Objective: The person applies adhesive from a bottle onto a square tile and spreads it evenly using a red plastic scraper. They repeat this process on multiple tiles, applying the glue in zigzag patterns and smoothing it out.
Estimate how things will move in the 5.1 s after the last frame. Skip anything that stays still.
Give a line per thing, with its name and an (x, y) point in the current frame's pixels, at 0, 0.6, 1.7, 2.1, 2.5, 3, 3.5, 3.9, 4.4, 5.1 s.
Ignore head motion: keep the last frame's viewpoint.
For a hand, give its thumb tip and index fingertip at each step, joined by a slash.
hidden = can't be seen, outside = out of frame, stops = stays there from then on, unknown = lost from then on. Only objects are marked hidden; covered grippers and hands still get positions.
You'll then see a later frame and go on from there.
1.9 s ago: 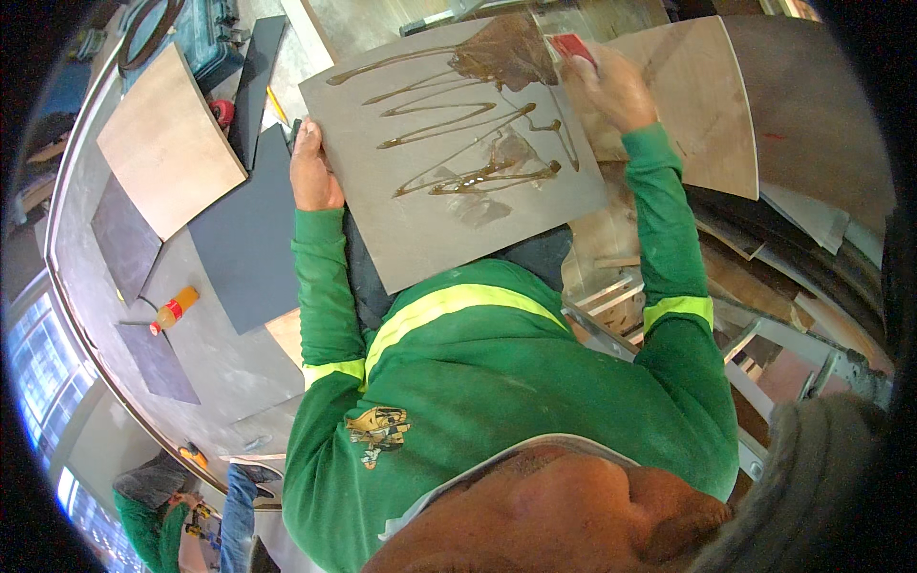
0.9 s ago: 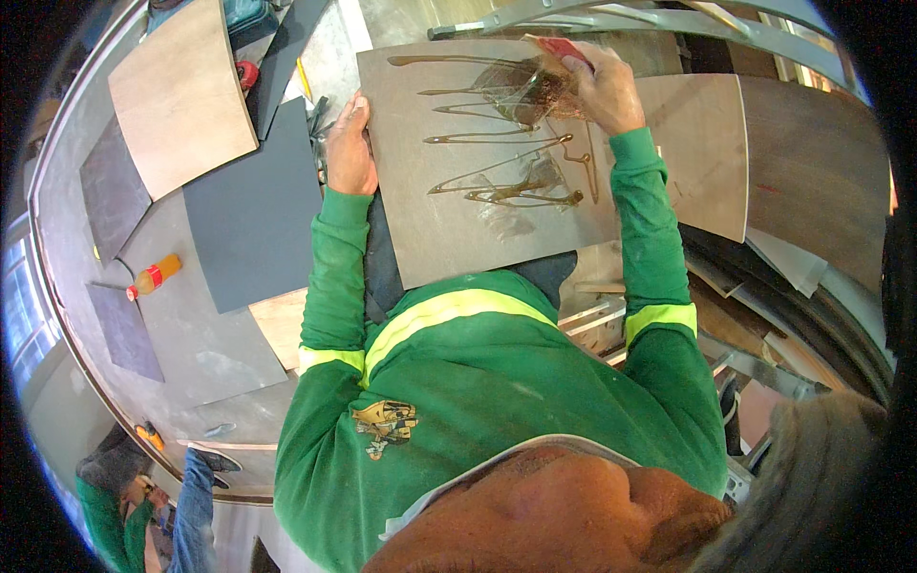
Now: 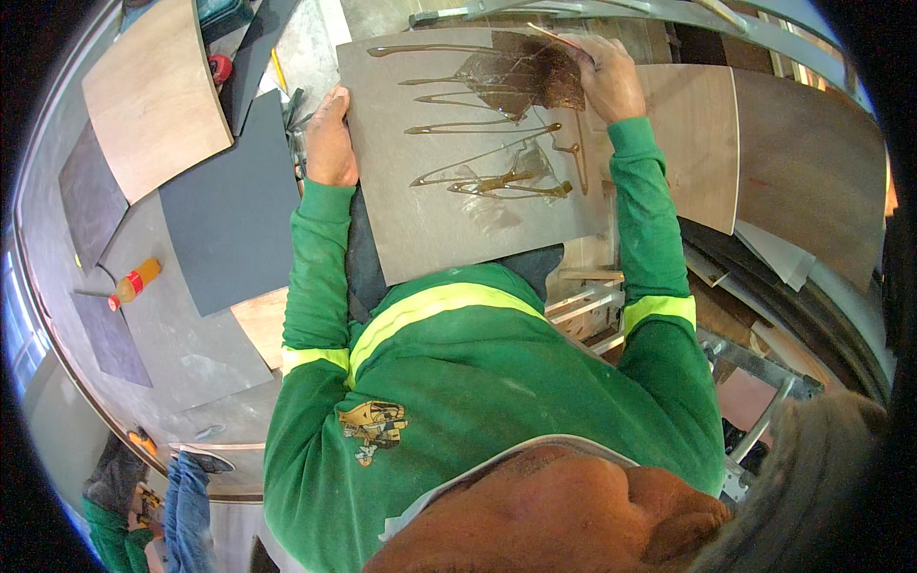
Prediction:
red plastic scraper: (559, 40) (542, 43) (552, 43) (501, 60) (576, 59) (463, 53) (494, 39) (487, 40) (511, 39) (501, 42)
right hand: (581, 52)/(568, 35) (564, 57)/(549, 38) (581, 60)/(563, 37) (529, 70)/(515, 56) (576, 66)/(585, 67) (461, 68)/(473, 71) (515, 50)/(504, 36) (517, 58)/(498, 37) (538, 58)/(519, 37) (528, 61)/(511, 39)

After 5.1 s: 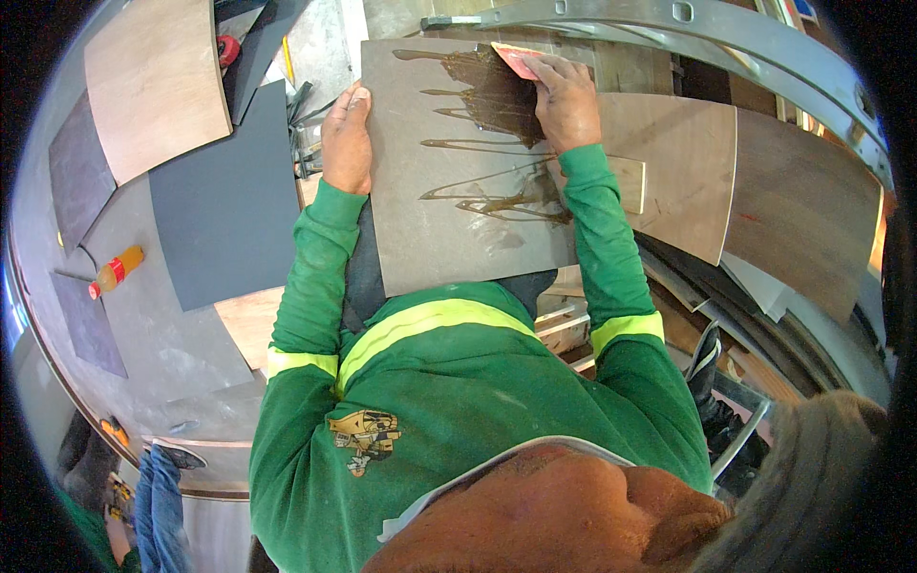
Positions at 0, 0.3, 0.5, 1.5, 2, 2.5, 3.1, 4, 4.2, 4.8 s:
red plastic scraper: (519, 60) (524, 66) (555, 60) (407, 45) (488, 39) (457, 51) (409, 89) (380, 79) (429, 48) (371, 80)
right hand: (543, 82)/(529, 58) (549, 86)/(538, 67) (564, 74)/(563, 67) (411, 60)/(422, 60) (502, 54)/(501, 40) (478, 61)/(474, 48) (441, 105)/(427, 91) (414, 96)/(408, 87) (442, 61)/(447, 56) (391, 92)/(392, 81)

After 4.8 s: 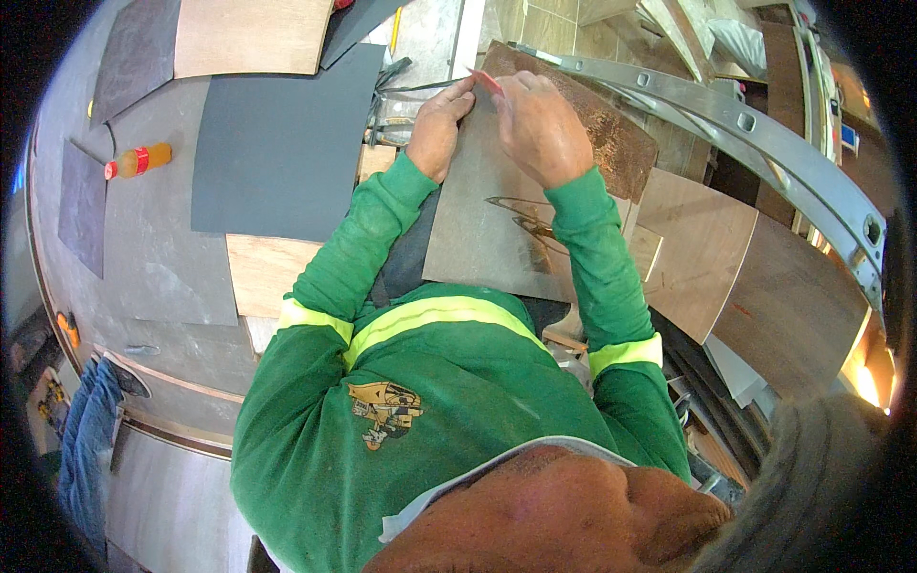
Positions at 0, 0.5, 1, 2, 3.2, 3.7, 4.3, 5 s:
square gray-brown tile: (540, 175) (542, 173) (541, 169) (526, 157) stops
red plastic scraper: (487, 82) (512, 60) (494, 75) (471, 108) (484, 73) (464, 77) (529, 57) (482, 105)
left hand: (469, 96)/(479, 81) (468, 102)/(475, 85) (465, 109)/(471, 87) (437, 133)/(446, 98) (438, 122)/(444, 108) (438, 121)/(443, 104) (419, 177)/(411, 152) (421, 191)/(420, 154)
right hand: (501, 100)/(504, 91) (531, 76)/(527, 65) (517, 96)/(508, 75) (502, 138)/(491, 118) (503, 95)/(497, 83) (488, 91)/(484, 80) (553, 72)/(548, 60) (508, 131)/(503, 116)

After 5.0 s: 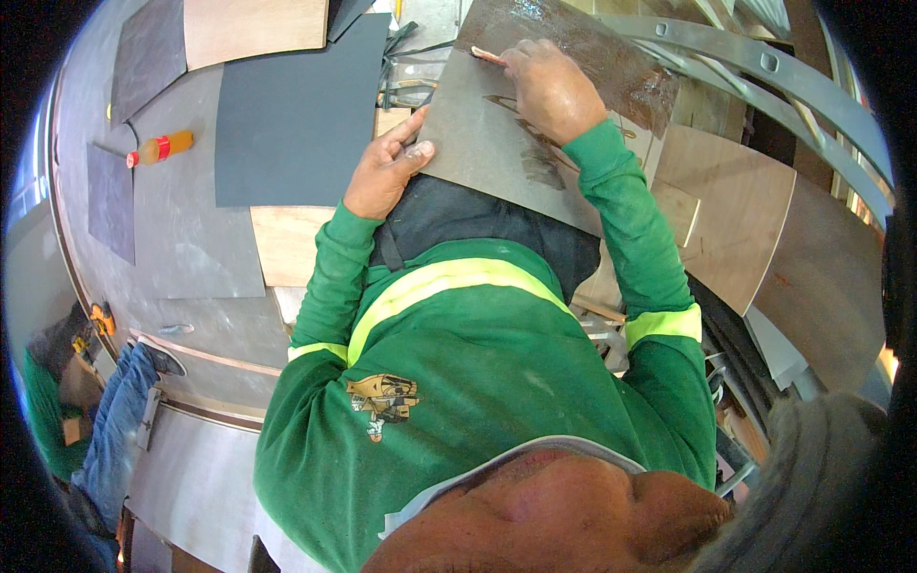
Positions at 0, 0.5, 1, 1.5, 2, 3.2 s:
red plastic scraper: (489, 57) (489, 42) (459, 81) (496, 87) (479, 39) (566, 20)
left hand: (432, 145)/(432, 111) (430, 143)/(431, 112) (434, 146)/(434, 112) (427, 144)/(433, 115) (425, 167)/(435, 136) (419, 158)/(422, 129)
right hand: (519, 80)/(512, 66) (511, 52)/(507, 40) (493, 104)/(487, 89) (524, 105)/(509, 90) (497, 48)/(495, 42) (587, 34)/(583, 23)

